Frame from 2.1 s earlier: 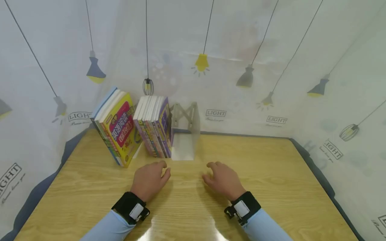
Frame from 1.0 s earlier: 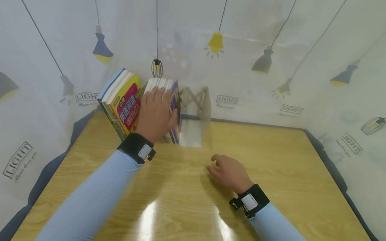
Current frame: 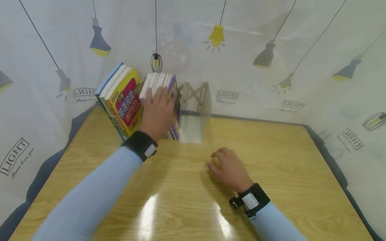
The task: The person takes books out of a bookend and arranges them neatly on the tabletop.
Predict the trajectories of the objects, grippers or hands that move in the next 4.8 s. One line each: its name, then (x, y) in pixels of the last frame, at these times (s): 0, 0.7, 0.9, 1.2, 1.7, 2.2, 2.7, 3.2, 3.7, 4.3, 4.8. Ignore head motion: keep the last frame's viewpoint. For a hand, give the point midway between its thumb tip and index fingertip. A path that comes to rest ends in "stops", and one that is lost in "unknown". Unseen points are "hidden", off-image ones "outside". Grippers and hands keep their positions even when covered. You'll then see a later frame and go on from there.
purple book with yellow cover panel: (174, 95) (176, 102) (174, 106) (172, 108) (173, 114) (168, 115) (164, 121) (179, 140) (198, 163) (197, 164) (198, 159)
left hand: (173, 106) (179, 115) (175, 115) (173, 115) (170, 124) (160, 122) (157, 135) (168, 151) (181, 170) (181, 169) (177, 160)
right hand: (210, 159) (210, 157) (209, 158) (210, 158) (212, 160) (213, 158) (213, 152) (211, 150) (209, 160) (214, 161) (219, 159)

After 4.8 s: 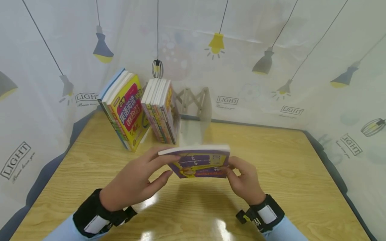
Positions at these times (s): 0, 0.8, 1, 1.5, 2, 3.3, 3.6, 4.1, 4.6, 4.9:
purple book with yellow cover panel: (198, 162) (220, 146) (226, 144) (241, 138) (246, 141) (241, 153) stops
right hand: (218, 163) (233, 153) (238, 151) (253, 145) (259, 146) (257, 151) (257, 151) (260, 153) (248, 150) (237, 150)

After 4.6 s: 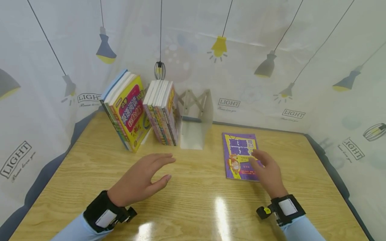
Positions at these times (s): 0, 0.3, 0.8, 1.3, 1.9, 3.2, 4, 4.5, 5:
left hand: (175, 165) (175, 166) (176, 166) (177, 165) (176, 161) (173, 142) (174, 127) (175, 120) (175, 120)
right hand: (249, 152) (238, 153) (228, 156) (219, 163) (216, 167) (215, 170) stops

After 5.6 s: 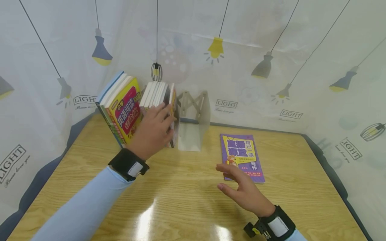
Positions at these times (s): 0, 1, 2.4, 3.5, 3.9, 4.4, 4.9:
left hand: (175, 125) (172, 116) (178, 123) (178, 124) (178, 124) (179, 127) (179, 128)

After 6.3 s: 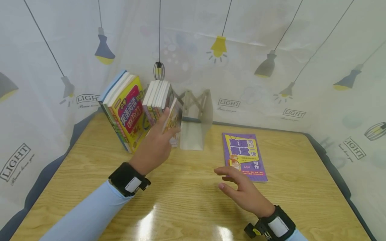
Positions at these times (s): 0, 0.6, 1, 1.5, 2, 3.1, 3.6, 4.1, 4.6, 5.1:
pale lavender book with orange title banner: (174, 121) (170, 124) (167, 126) (167, 133) (169, 138) (198, 165) (208, 168) (209, 171) (208, 170) (212, 161)
left hand: (174, 133) (165, 128) (162, 129) (159, 134) (160, 139) (182, 164) (189, 169) (192, 170) (191, 167) (187, 163)
right hand: (215, 174) (216, 174) (217, 175) (217, 175) (217, 175) (218, 167) (214, 168) (215, 170) (221, 168) (228, 162)

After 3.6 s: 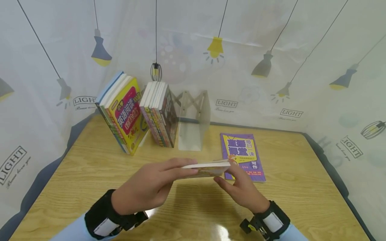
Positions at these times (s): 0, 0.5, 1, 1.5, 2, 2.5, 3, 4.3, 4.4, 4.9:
pale lavender book with orange title banner: (205, 169) (206, 171) (205, 171) (210, 162) (220, 153) (228, 149) (235, 147) (247, 152) (247, 153) (243, 155)
left hand: (187, 169) (189, 171) (188, 168) (185, 164) (180, 160) (176, 157) (177, 157) (175, 158) stops
right hand: (212, 168) (213, 171) (218, 168) (226, 162) (234, 159) (242, 155) (249, 153) (263, 154) (262, 155) (257, 154)

